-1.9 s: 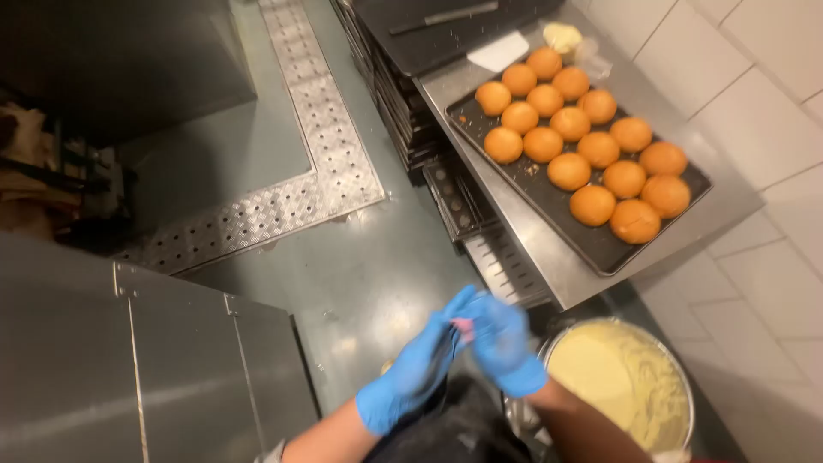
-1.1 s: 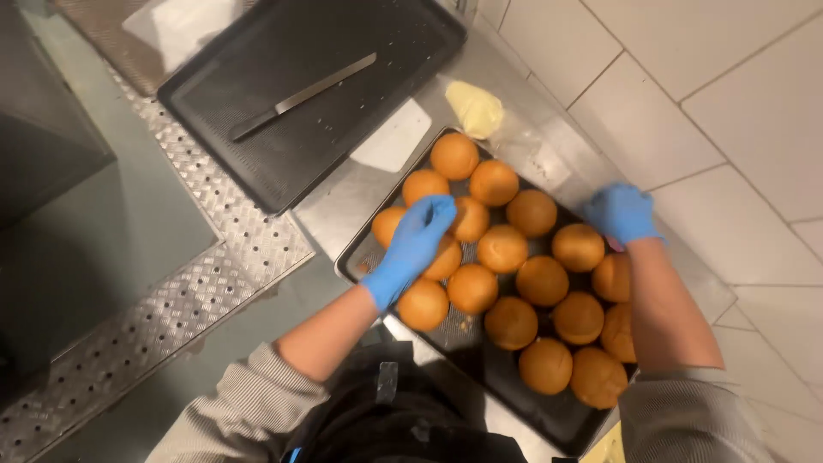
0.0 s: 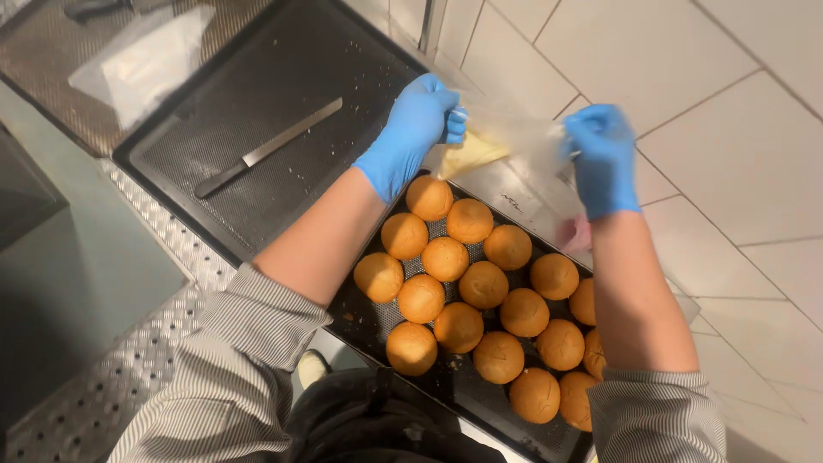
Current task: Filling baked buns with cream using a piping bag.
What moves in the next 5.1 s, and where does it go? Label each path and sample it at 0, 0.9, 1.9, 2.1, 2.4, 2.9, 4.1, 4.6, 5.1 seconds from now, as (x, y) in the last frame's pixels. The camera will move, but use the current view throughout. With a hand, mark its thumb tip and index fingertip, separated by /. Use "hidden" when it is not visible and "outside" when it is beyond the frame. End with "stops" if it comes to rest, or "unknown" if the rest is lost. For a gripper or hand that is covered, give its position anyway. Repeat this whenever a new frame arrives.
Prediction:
piping bag of cream: (478, 149) (336, 320) (369, 396) (327, 428) outside (368, 406) outside outside outside
baking tray of buns: (478, 309) (478, 309) (478, 309) (478, 309) (478, 309) (478, 309) (478, 309) (471, 314) (479, 268)
left hand: (454, 97)/(446, 97) (254, 295)/(257, 205) (311, 403)/(312, 396) (308, 461)/(355, 419) (283, 424)/(326, 450) (319, 441)/(358, 369) (310, 421)/(326, 404) (406, 391)/(416, 400) (401, 319)/(412, 323)
right hand: (573, 121)/(576, 119) (339, 317)/(353, 314) (371, 352)/(377, 320) (389, 397)/(376, 350) outside (426, 403)/(385, 370) outside outside outside

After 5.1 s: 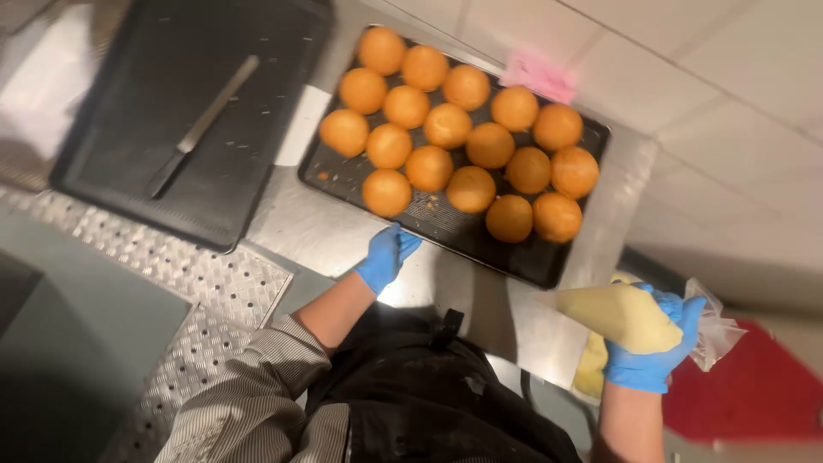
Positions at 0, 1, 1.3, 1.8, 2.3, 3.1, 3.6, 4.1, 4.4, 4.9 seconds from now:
piping bag of cream: (626, 318) outside outside outside outside (54, 284) (416, 286) (437, 273) (442, 276) (454, 269)
baking tray of buns: (455, 154) (437, 163) stops
black-handled chef's knife: outside outside outside (46, 4) outside (208, 201) (595, 366) (630, 379) (546, 404) (535, 398)
left hand: (397, 225)/(409, 227) outside outside unknown
right hand: (704, 307)/(667, 320) outside outside outside (6, 42)/(1, 40) (119, 284)/(118, 274) (514, 383)/(522, 367) (558, 433)/(600, 418) (517, 459)/(539, 430) (501, 459)/(522, 436)

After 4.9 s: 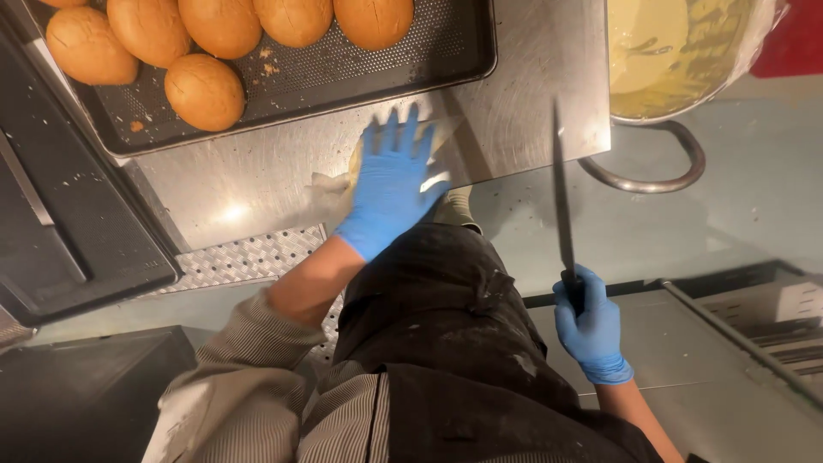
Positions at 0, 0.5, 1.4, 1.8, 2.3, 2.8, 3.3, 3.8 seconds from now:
black-handled chef's knife: (566, 225) (493, 203) (488, 206) (491, 207) (498, 216) (502, 223) (493, 218) (501, 229)
left hand: (445, 185)/(432, 126) (440, 184)/(443, 132) stops
right hand: (564, 297)/(574, 264) (511, 267)/(524, 254) (505, 267)/(519, 255) (507, 263)/(521, 266) (515, 272)/(530, 271) (517, 275)/(531, 273) (513, 275)/(527, 276) (520, 280)/(533, 280)

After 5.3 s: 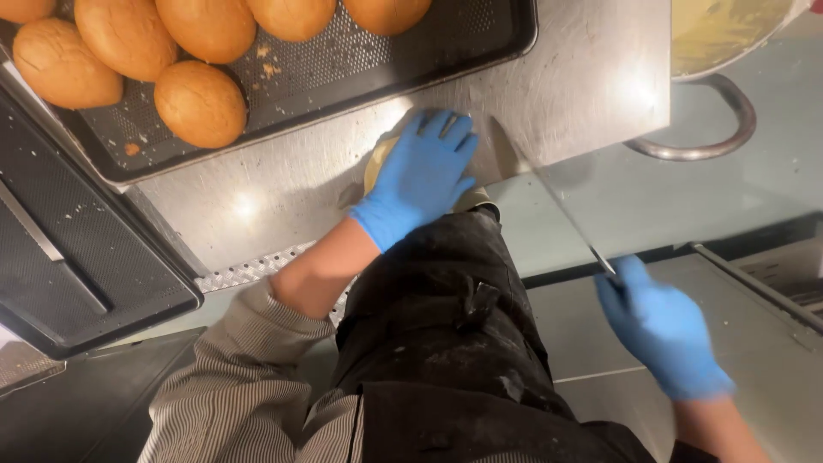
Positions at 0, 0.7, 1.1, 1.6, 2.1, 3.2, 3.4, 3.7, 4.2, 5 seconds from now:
piping bag of cream: (390, 161) (408, 170) (408, 170) (376, 174) (453, 49) (446, 236) (568, 254) (682, 203) (539, 166) (418, 152)
black-handled chef's knife: (570, 219) outside outside stops
round golden bun: (201, 104) (201, 104) (201, 104) (201, 104) (201, 104) (201, 104) (206, 117) (214, 103) (315, 175) (313, 176)
left hand: (467, 176)/(467, 128) (434, 261)/(434, 260) (320, 356)/(296, 333) (240, 348)/(211, 321) (157, 369)/(138, 347) (79, 227)/outside (192, 167)/(104, 107) (235, 142)/(135, 89) (326, 224)/(272, 191) (312, 224)/(292, 204)
right hand: (605, 279)/(624, 275) (612, 6)/outside (443, 189)/(426, 124) (378, 188)/(363, 179) outside (441, 246)/(416, 263) (522, 259)/(534, 274) (756, 222)/(764, 232) (593, 144)/(566, 113) (450, 107)/(417, 124)

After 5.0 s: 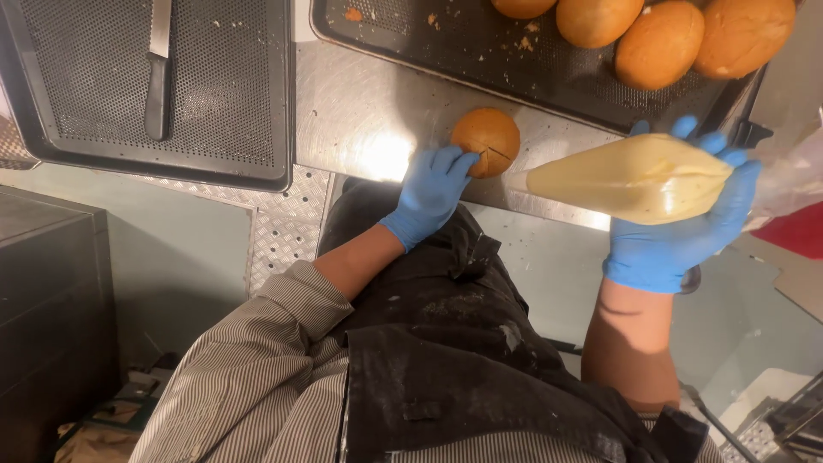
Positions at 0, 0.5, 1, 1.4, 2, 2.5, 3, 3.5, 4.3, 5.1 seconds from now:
piping bag of cream: (637, 179) (564, 158) (543, 153) (535, 147) (539, 149) (524, 146) (537, 142) (535, 146) (530, 152) (523, 150)
left hand: (465, 179)/(474, 154) (458, 183)/(475, 160) (455, 184)/(458, 158) (441, 177)/(446, 158) (435, 163)/(464, 141) (436, 179)/(457, 151) (446, 145)/(480, 113) (440, 179)/(458, 150) (432, 163)/(456, 139) (430, 140)/(466, 106)
right hand: (758, 170)/(727, 166) (640, 151)/(609, 159) (621, 161)/(579, 150) (619, 150)/(582, 127) (633, 156)/(602, 126) (625, 152)/(590, 112) (637, 151)/(601, 107) (631, 154)/(610, 115) (588, 153)/(575, 129) (590, 157)/(577, 133)

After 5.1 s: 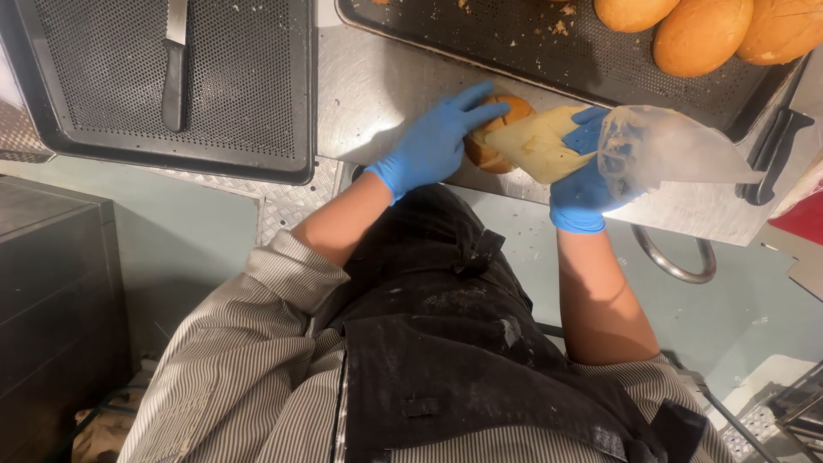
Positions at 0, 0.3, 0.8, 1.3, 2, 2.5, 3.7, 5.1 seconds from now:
piping bag of cream: (549, 144) (553, 148) (553, 145) (570, 141) (573, 142) (572, 137) (666, 214) (637, 166)
round golden bun: (500, 132) (502, 136) (514, 129) (517, 129) (518, 128) (510, 129) (436, 51) (374, 2)
left hand: (456, 135)/(496, 100) (453, 159)/(484, 133) (459, 161)/(473, 127) (462, 152)/(494, 132) (472, 138)/(505, 114) (454, 175)/(474, 133) (395, 53)/(429, 20) outside
right hand: (620, 152)/(606, 127) (622, 150)/(607, 125) (640, 150)/(623, 125) (637, 191)/(621, 172) (664, 221)/(641, 206) (739, 153)/(703, 141) (708, 230)/(684, 188) outside

